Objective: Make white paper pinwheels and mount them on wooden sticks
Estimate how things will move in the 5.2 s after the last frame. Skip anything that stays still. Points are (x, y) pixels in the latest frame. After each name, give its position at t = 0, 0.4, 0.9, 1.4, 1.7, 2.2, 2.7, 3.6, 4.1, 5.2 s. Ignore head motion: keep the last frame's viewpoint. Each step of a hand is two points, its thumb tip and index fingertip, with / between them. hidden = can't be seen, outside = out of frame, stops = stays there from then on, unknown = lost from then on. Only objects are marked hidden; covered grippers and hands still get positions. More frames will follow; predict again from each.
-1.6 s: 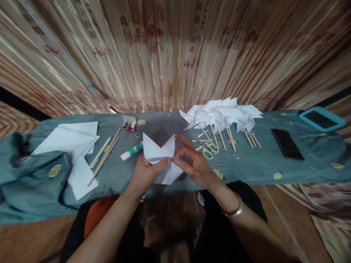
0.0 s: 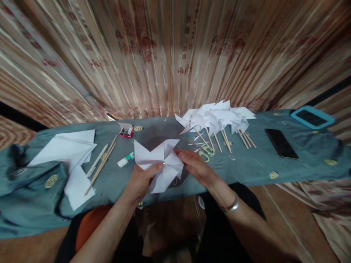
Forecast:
white paper pinwheel: (161, 164) (165, 168) (165, 168) (166, 167) (166, 166) (167, 165) stops
left hand: (165, 163)/(162, 155) (171, 168)/(168, 160) (169, 170)/(165, 166) (169, 169)/(166, 165) (169, 167)/(166, 165) (168, 167)/(166, 165) (169, 167)/(166, 165) stops
right hand: (177, 155)/(172, 153) (171, 170)/(169, 164) (169, 170)/(168, 165) (169, 169)/(168, 166) (169, 170)/(169, 166) (170, 169)/(169, 165) (170, 168)/(170, 164) stops

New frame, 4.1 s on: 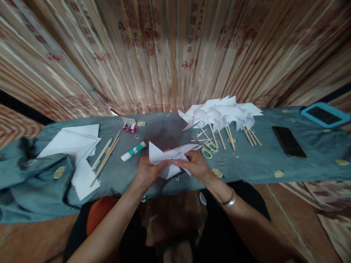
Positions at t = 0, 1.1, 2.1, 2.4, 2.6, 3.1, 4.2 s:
white paper pinwheel: (171, 159) (170, 158) (170, 159) (167, 162) (166, 189) (162, 218) (153, 175)
wooden stick: (105, 162) (105, 162) (105, 162) (105, 162) (105, 162) (105, 162) (101, 151)
left hand: (171, 162)/(168, 160) (172, 160)/(168, 157) (170, 162)/(167, 160) (166, 166)/(165, 163) (166, 186)/(168, 185) (141, 228)/(160, 211) (104, 157)/(110, 156)
right hand: (172, 162)/(171, 158) (173, 161)/(172, 157) (172, 163)/(170, 159) (169, 166)/(167, 162) (169, 186)/(169, 185) (168, 211)/(159, 209) (156, 174)/(154, 174)

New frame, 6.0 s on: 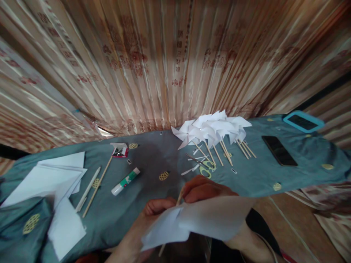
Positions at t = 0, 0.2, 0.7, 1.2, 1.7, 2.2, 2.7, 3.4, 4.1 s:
white paper pinwheel: (186, 218) (187, 217) (187, 219) (193, 228) (192, 227) (190, 221) (189, 216) (185, 210) (166, 192)
wooden stick: (172, 221) (173, 219) (177, 206) (164, 215) (165, 216) (166, 214) (175, 208) (175, 206) (157, 246)
left hand: (178, 209)/(179, 212) (174, 211)/(172, 210) (174, 213)/(173, 214) (165, 217)/(168, 216) (167, 215)/(168, 217) (170, 218)/(169, 218) (173, 215)/(171, 219) (172, 214)/(171, 219) (167, 218)/(162, 210)
right hand: (195, 217)/(187, 209) (192, 215)/(186, 207) (189, 222)/(185, 209) (192, 222)/(190, 217) (189, 218)/(186, 217) (190, 221)/(187, 210) (187, 213)/(184, 205) (187, 214)/(185, 203) (168, 193)/(168, 188)

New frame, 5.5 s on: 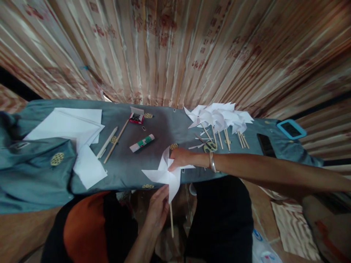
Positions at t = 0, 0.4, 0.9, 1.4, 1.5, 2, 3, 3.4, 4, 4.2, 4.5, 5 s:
left hand: (169, 189)/(169, 185) (169, 189)/(170, 184) (171, 189)/(169, 185) (171, 189)/(169, 185) (171, 189)/(169, 185) (168, 189)/(168, 184) (173, 191)/(175, 192) (172, 194)/(174, 192) (173, 196)/(173, 190) (173, 197)/(177, 198) (171, 205)/(176, 204) (172, 205)/(176, 203)

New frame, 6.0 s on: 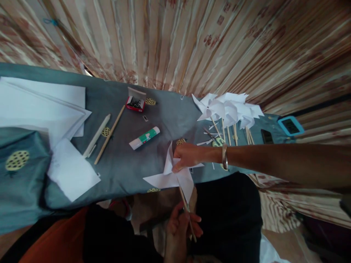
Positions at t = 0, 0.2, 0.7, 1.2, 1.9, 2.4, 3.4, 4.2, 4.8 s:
white paper pinwheel: (173, 172) (174, 172) (176, 172) (176, 169) (189, 170) (209, 169) (239, 114) (219, 100) (224, 102)
wooden stick: (185, 206) (184, 206) (185, 206) (185, 208) (194, 211) (203, 209) (220, 168) (211, 135) (205, 134)
left hand: (189, 210)/(185, 204) (187, 210)/(183, 205) (188, 210)/(188, 207) (191, 214)/(188, 208) (205, 223)/(195, 213) (214, 224)/(204, 210) (231, 170)/(219, 162) (217, 139)/(211, 136) (211, 139)/(204, 137)
right hand: (175, 172)/(183, 167) (176, 173)/(182, 167) (180, 176)/(185, 170) (191, 160)/(188, 145) (203, 184)/(203, 166) (242, 193)/(225, 171) (289, 132)/(260, 127) (244, 115)/(243, 105) (251, 114)/(239, 110)

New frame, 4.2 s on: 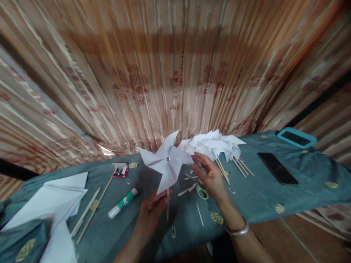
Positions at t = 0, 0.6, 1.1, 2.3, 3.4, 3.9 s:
white paper pinwheel: (168, 159) (173, 159) (183, 171) (194, 188) (174, 160) (178, 163)
left hand: (172, 196)/(172, 191) (170, 196)/(170, 192) (168, 198)/(170, 195) (158, 192)/(162, 191) (168, 196)/(168, 191) (168, 197)/(168, 193)
right hand: (192, 165)/(195, 154) (191, 166)/(189, 161) (191, 174)/(190, 164) (195, 181)/(190, 176) (192, 169)/(189, 171) (198, 168)/(191, 174)

